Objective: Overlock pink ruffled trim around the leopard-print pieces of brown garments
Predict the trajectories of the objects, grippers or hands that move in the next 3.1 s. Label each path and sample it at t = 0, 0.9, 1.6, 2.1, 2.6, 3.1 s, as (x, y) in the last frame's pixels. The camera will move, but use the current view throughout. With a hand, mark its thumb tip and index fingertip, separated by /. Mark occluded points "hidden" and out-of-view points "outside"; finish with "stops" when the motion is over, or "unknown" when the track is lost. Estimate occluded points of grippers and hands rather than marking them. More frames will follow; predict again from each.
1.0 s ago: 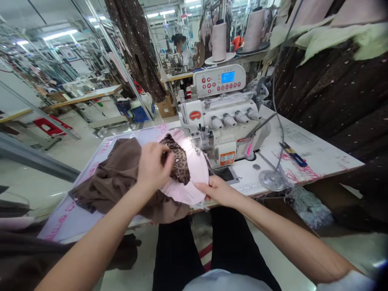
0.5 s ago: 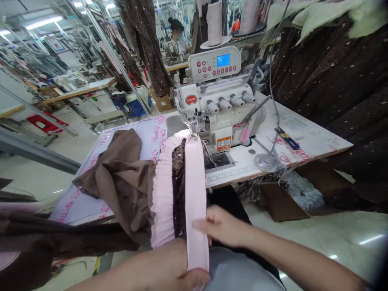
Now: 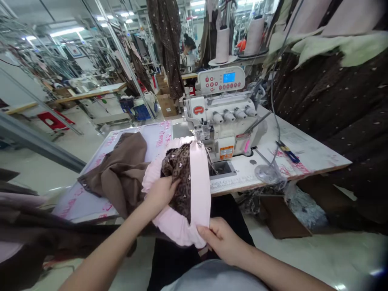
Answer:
brown garment with pink trim and leopard lining: (152, 182) (154, 162) (145, 160) (136, 158) (129, 161) (138, 168)
blue-handled thread snips: (289, 153) (289, 153) (289, 153) (291, 146) (200, 149) (273, 149)
left hand: (180, 180)/(178, 187) (165, 137)/(167, 140) (178, 150)/(192, 142) (171, 162)/(175, 155) (170, 163)/(175, 154) (145, 176)/(141, 174)
right hand: (198, 231)/(205, 247) (196, 172)/(203, 185) (230, 162)/(224, 164) (289, 150)/(292, 149) (201, 154)/(199, 144) (270, 154)/(273, 147)

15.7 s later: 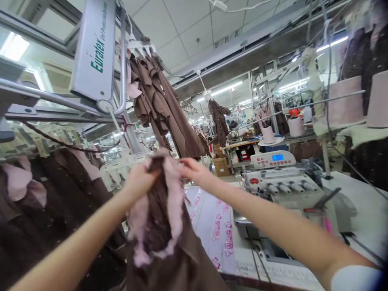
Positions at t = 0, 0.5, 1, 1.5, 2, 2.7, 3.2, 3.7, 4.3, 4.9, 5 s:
brown garment with pink trim and leopard lining: (167, 230) (261, 252) (230, 242) (217, 230) (207, 227) (212, 225) (212, 226) (210, 228) (226, 222) (232, 217) (233, 216)
left hand: (162, 169)/(160, 170) (236, 267)/(244, 260) (199, 173)/(200, 175) (235, 236)/(230, 244) (213, 223)/(209, 231) (222, 228)/(225, 238) (216, 229)/(222, 225) (206, 247)/(208, 244) (254, 205)/(257, 207) (252, 193)/(255, 189) (252, 191)/(255, 188)
right hand: (177, 169)/(177, 162) (245, 217)/(257, 224) (278, 228)/(295, 242) (249, 227)/(258, 239) (230, 248)/(239, 249) (230, 239)/(239, 248) (237, 239)/(235, 239) (232, 239)/(234, 245) (261, 248)/(267, 263) (263, 226)/(267, 238) (262, 224)/(267, 236)

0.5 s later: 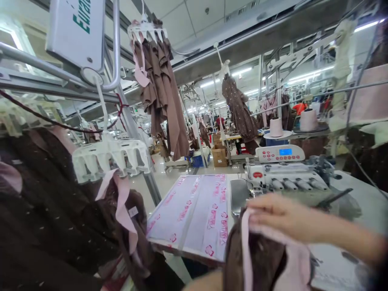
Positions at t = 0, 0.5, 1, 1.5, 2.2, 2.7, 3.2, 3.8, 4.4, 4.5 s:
brown garment with pink trim and leopard lining: (264, 255) (228, 239) (213, 223) (203, 220) (208, 218) (208, 219) (206, 220) (223, 215) (228, 210) (230, 209)
left hand: (234, 269)/(242, 258) (198, 163)/(199, 166) (231, 230)/(226, 237) (209, 217)/(204, 223) (219, 223)/(221, 232) (212, 222)/(218, 218) (200, 238)/(202, 234) (253, 199)/(256, 201) (252, 187)/(255, 183) (251, 186)/(254, 183)
right hand: (250, 217)/(261, 224) (284, 230)/(301, 245) (248, 223)/(255, 235) (226, 244)/(235, 244) (227, 234)/(235, 243) (233, 233)/(230, 233) (228, 233)/(229, 239) (257, 243)/(262, 258) (261, 222)/(264, 234) (260, 219)/(264, 232)

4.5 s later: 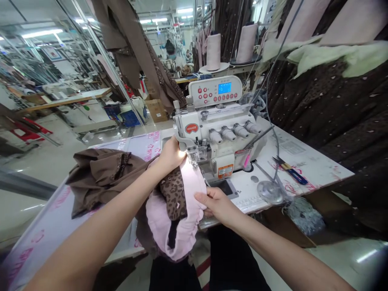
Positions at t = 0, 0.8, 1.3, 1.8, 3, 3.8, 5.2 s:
brown garment with pink trim and leopard lining: (155, 194) (151, 189) (147, 213) (145, 210) (153, 243) (149, 227) (147, 198)
left hand: (184, 146)/(188, 141) (192, 207)/(185, 204) outside (200, 213)/(192, 204) outside (184, 214)/(180, 217) (176, 192)/(178, 194)
right hand: (195, 194)/(200, 203) (196, 189)/(202, 199) (201, 269)/(209, 279) (211, 241)/(213, 242) outside outside (190, 196)/(197, 204)

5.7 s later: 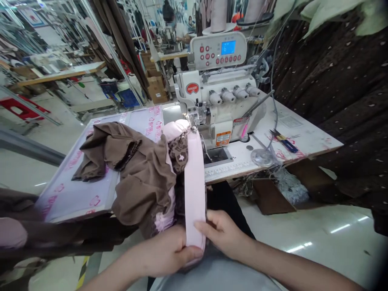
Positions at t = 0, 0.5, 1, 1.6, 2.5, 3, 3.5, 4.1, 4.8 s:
brown garment with pink trim and leopard lining: (152, 178) (148, 172) (146, 166) (129, 154) (146, 190) (132, 189) (134, 188) (131, 171) (134, 169)
left hand: (202, 257)/(194, 264) (183, 175)/(176, 166) (158, 165)/(164, 165) (179, 155)/(178, 159) (145, 181)/(151, 173) (58, 177)/(65, 175) (154, 151)/(159, 155) (142, 124)/(147, 132) (186, 165)/(182, 173)
right hand: (195, 215)/(199, 224) (193, 214)/(196, 228) (193, 197)/(198, 209) (186, 150)/(194, 159) (212, 229)/(211, 245) (189, 214)/(195, 227) (193, 214)/(197, 231) (192, 180)/(205, 192) (188, 147)/(199, 157)

